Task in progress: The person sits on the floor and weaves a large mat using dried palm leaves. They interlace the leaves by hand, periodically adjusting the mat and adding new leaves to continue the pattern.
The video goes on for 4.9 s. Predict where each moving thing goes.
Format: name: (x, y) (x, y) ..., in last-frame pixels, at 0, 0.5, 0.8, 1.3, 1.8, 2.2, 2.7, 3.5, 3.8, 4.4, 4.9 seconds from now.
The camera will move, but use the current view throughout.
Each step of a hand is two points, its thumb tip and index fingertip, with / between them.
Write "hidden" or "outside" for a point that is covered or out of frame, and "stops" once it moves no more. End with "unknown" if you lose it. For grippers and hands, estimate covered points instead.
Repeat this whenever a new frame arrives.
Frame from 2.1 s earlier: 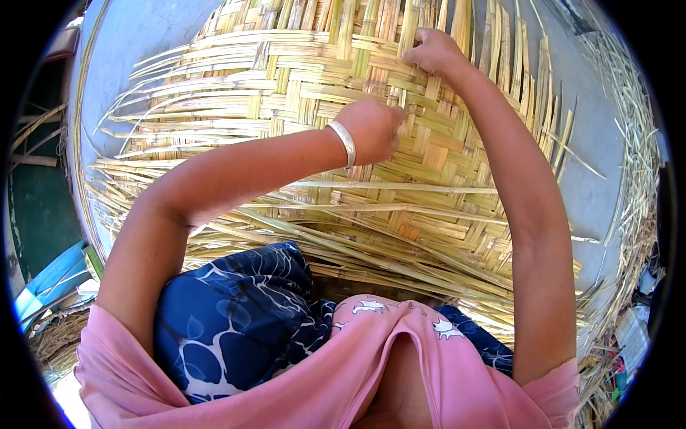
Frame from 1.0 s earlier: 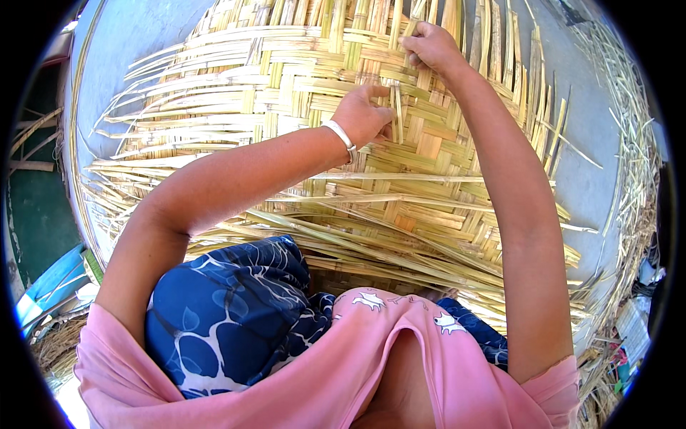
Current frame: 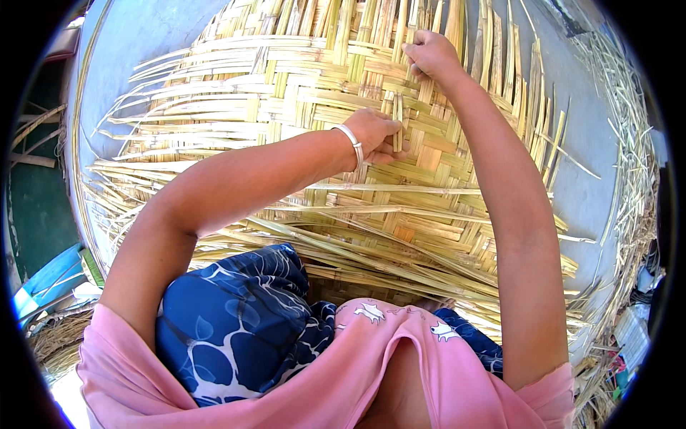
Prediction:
left hand: (402, 121)/(404, 134) (400, 136)/(402, 148) (398, 139)/(398, 151) (394, 147)/(390, 157) (387, 100)/(377, 94) (389, 100)/(377, 90) (375, 113)/(374, 108) (373, 109)/(368, 109) (373, 110)/(369, 109) (401, 105)/(371, 108) (401, 104)/(376, 102)
right hand: (405, 47)/(411, 53) (411, 61)/(417, 71) (401, 132)/(405, 140) (391, 128)/(399, 136) (396, 103)/(399, 109) (398, 110)/(401, 115) (392, 103)/(397, 110) (395, 100)/(399, 106) (390, 108)/(396, 111) (422, 91)/(421, 83) (400, 33)/(408, 33)

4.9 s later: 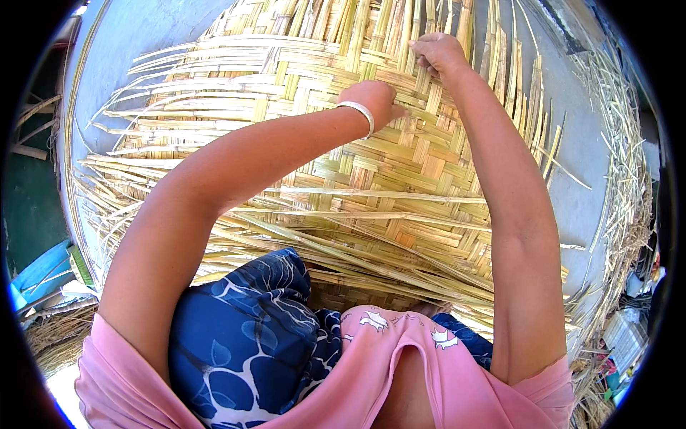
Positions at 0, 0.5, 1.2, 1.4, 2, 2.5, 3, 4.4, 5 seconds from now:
thin pale palm leaf strip: (379, 193) (379, 193) (379, 193) (379, 193) (379, 193) (379, 193) (379, 193) (379, 193) (418, 232)
left hand: (407, 113)/(382, 110) (402, 111)/(377, 110) (379, 131)/(391, 111) (385, 129)/(388, 110) (393, 111)/(383, 108) (378, 121)/(380, 108) (340, 92)/(343, 67) (325, 131)/(326, 96) (349, 228)/(353, 218)
right hand: (409, 44)/(416, 43) (411, 47)/(420, 41) (409, 39)/(414, 35) (404, 38)/(412, 33) (418, 49)/(428, 51) (423, 85)/(429, 72) (363, 66)/(377, 47) (482, 233)/(476, 212) (473, 257)/(477, 238)

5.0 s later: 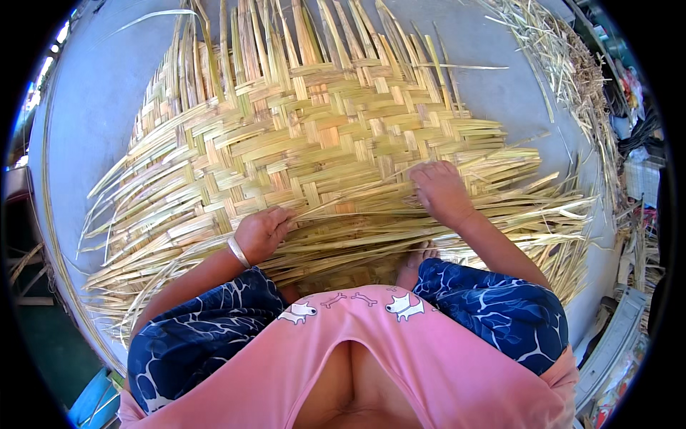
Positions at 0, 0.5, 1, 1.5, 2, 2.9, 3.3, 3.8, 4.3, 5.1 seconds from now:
thin pale palm leaf strip: (348, 196) (322, 179) (302, 194) (292, 199) (502, 230) stops
left hand: (290, 225)/(292, 216) (274, 210)/(277, 194) (286, 207)/(278, 210) (278, 219)/(266, 221) (311, 218)/(309, 209) (367, 228)/(370, 216) (351, 207)/(350, 198) (350, 195)/(345, 188) (341, 184)/(331, 178) (314, 163)/(300, 163)
right hand: (423, 192)/(414, 173) (427, 175)/(423, 164) (420, 182)/(426, 181) (415, 187)/(418, 179) (472, 208)/(475, 199) (518, 316)/(522, 317) (510, 322)/(514, 320) (519, 314)/(518, 315) (523, 315)/(526, 316) (514, 322)/(520, 316)

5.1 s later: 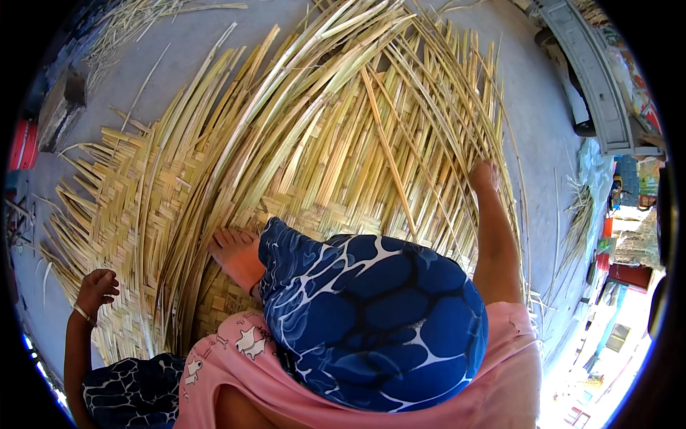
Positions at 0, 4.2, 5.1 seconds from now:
left hand: (108, 274)/(113, 277) (102, 389)/(92, 378) (104, 309)/(105, 312)
right hand: (475, 174)/(477, 161) (83, 239)/(85, 240) (86, 263)/(90, 263)

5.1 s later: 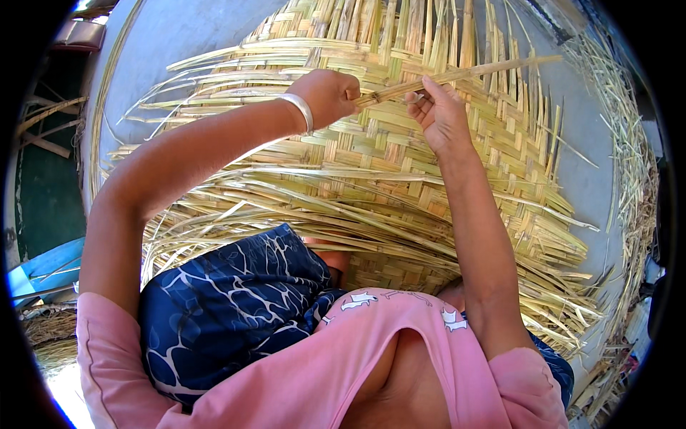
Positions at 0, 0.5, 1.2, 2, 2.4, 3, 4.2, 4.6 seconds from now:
long wide tan palm leaf strip: (332, 109) (321, 118) (338, 119) (305, 60) (304, 66) (309, 74) (313, 72) (319, 69)
left hand: (360, 109)/(348, 103) (358, 99)/(344, 108) (325, 133)/(314, 141) (308, 66)/(307, 73) (329, 13)/(330, 18) (323, 20)/(329, 26) (327, 22)/(332, 28) (328, 18)/(329, 20)
right hand: (427, 77)/(424, 83) (424, 77)/(422, 84) (434, 80)/(431, 77) (469, 52)/(460, 54) (397, 16)/(405, 20) (373, 10)/(380, 13) (367, 9)/(381, 13) (374, 5)/(387, 12)

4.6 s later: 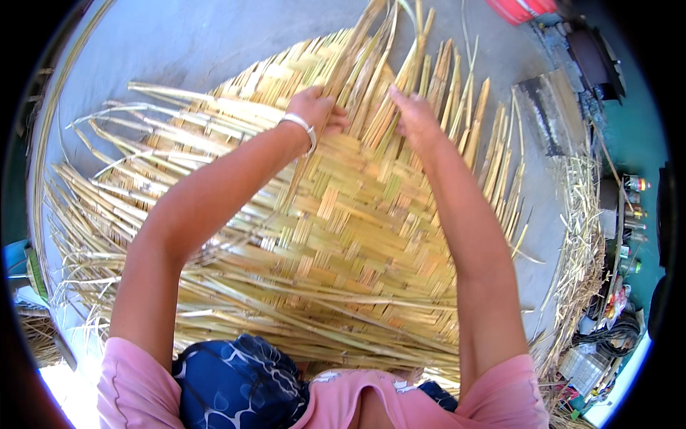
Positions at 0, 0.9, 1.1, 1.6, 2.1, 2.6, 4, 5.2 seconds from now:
long wide tan palm leaf strip: (303, 156) (321, 101) (329, 118) (334, 126) (336, 129) (336, 129) (348, 137) (358, 144)
left hand: (332, 98)/(330, 93) (346, 103)/(331, 102) (342, 114)/(322, 112) (399, 159)/(404, 141) (411, 143)/(395, 139) (399, 131)/(388, 129) (394, 148)/(397, 129) (378, 164)/(390, 144)
right hand: (387, 91)/(394, 96) (453, 134)/(452, 128) (443, 167)/(444, 161) (447, 175)/(443, 166) (453, 142)/(450, 133) (423, 116)/(430, 121) (463, 180)/(461, 172) (484, 202)/(481, 195)

